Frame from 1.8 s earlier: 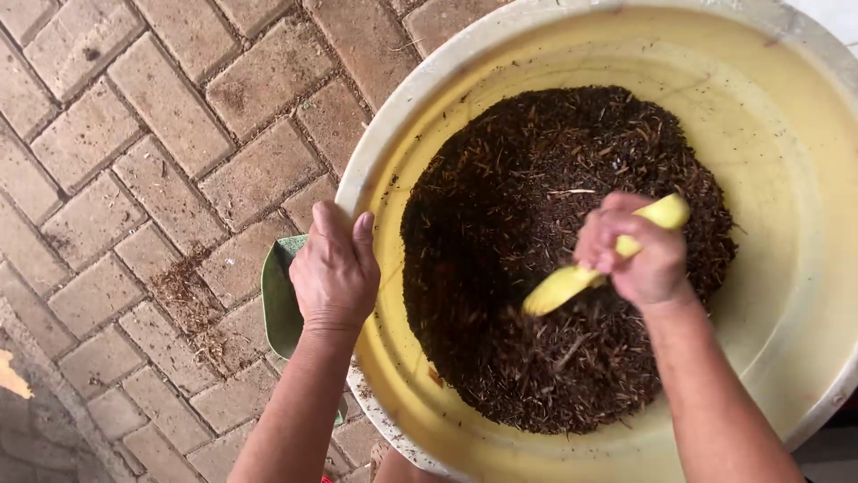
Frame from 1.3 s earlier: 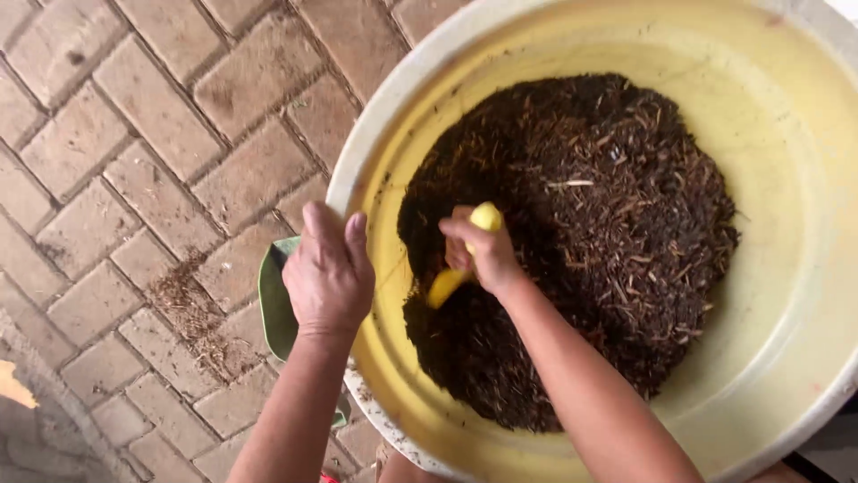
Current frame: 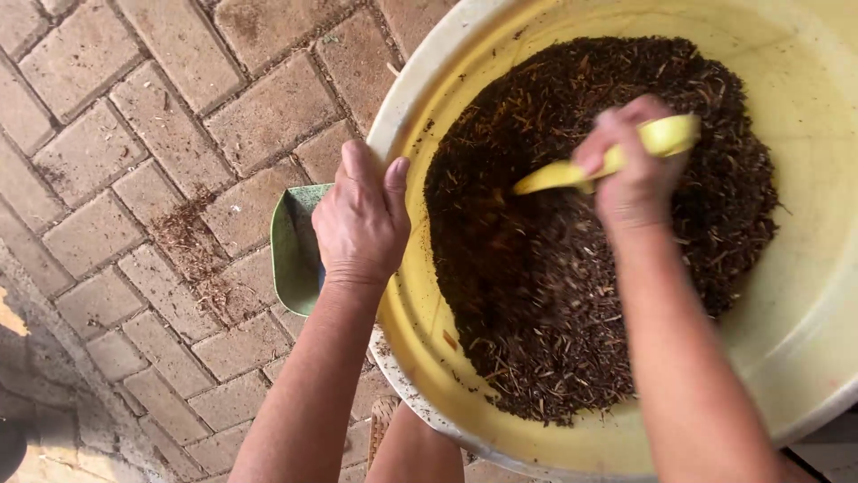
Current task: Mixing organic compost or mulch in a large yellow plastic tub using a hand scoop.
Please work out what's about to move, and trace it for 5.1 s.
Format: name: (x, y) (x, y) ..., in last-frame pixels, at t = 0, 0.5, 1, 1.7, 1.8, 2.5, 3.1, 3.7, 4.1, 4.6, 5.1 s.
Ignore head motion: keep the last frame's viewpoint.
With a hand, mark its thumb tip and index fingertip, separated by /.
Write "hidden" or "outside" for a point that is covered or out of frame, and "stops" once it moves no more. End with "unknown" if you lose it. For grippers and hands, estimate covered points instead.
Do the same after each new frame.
yellow plastic hand scoop: (599, 161) (741, 163) (727, 234) (826, 252) (780, 281) (698, 414) (621, 386) (552, 378) (609, 384) (512, 347) (829, 182)
left hand: (400, 159)/(367, 168) (399, 158)/(367, 169) (397, 161)/(366, 167) (402, 160)/(370, 168) (406, 162)/(371, 165) (405, 138)/(372, 138) (406, 140)/(370, 138) (401, 145)/(368, 151) (394, 144)/(362, 147) (397, 161)/(366, 171) (383, 161)/(348, 172)
right hand: (617, 118)/(621, 140) outside/(791, 192) outside/(814, 256) outside/(851, 283) outside/(837, 283) (778, 411)/(751, 429) (649, 363)/(651, 390) (586, 350)/(591, 366) (628, 359)/(627, 364) (527, 300)/(530, 315) outside

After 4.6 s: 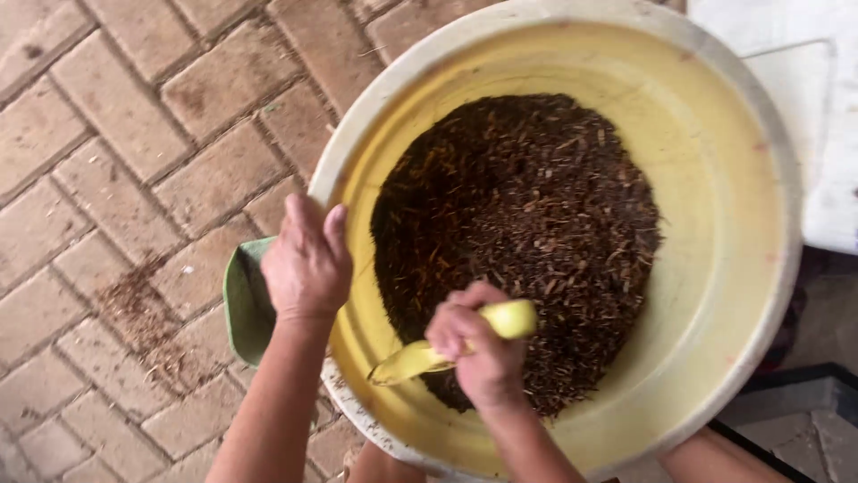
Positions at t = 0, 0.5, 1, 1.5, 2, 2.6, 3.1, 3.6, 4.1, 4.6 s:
yellow plastic hand scoop: (449, 349) (670, 191) (605, 247) (601, 180) (674, 172) (525, 138) (631, 252) (675, 208) (560, 130) (543, 176)
left hand: (337, 204)/(310, 215) (324, 204)/(294, 217) (330, 205)/(302, 216) (326, 206)/(300, 216) (321, 205)/(297, 218) (330, 207)/(305, 219) (326, 212)/(299, 222) (318, 212)/(293, 223) (331, 208)/(305, 220) (332, 204)/(305, 216)
right hand: (457, 307)/(461, 319) (715, 154)/(714, 173) (634, 216)/(641, 233) (642, 145)/(636, 165) (730, 152)/(713, 167) (555, 99)/(551, 119) (687, 232)/(669, 250) (739, 186)/(710, 207) (615, 89)/(593, 115) (598, 124)/(577, 166)

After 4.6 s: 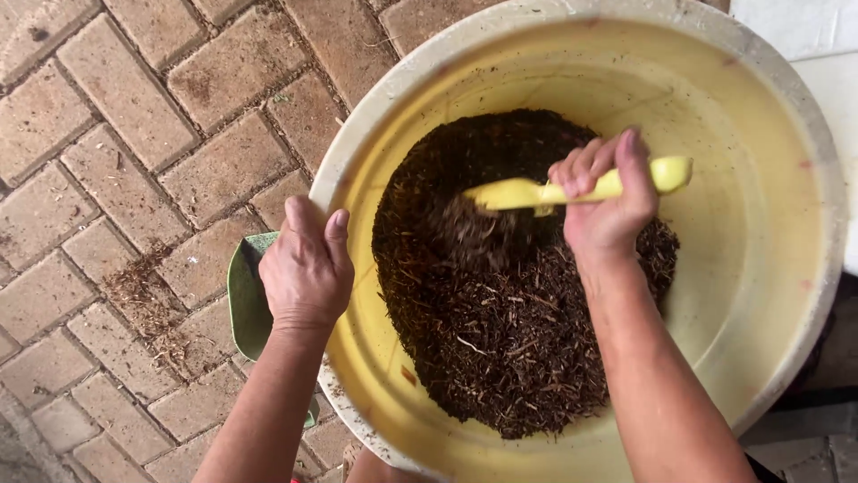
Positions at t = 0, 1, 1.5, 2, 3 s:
yellow plastic hand scoop: (570, 190) (647, 268) (670, 229) (668, 237) (747, 320)
right hand: (638, 138)/(608, 181) (760, 242)/(709, 262) (652, 188)/(657, 217) (752, 163)/(730, 199) outside/(792, 318)

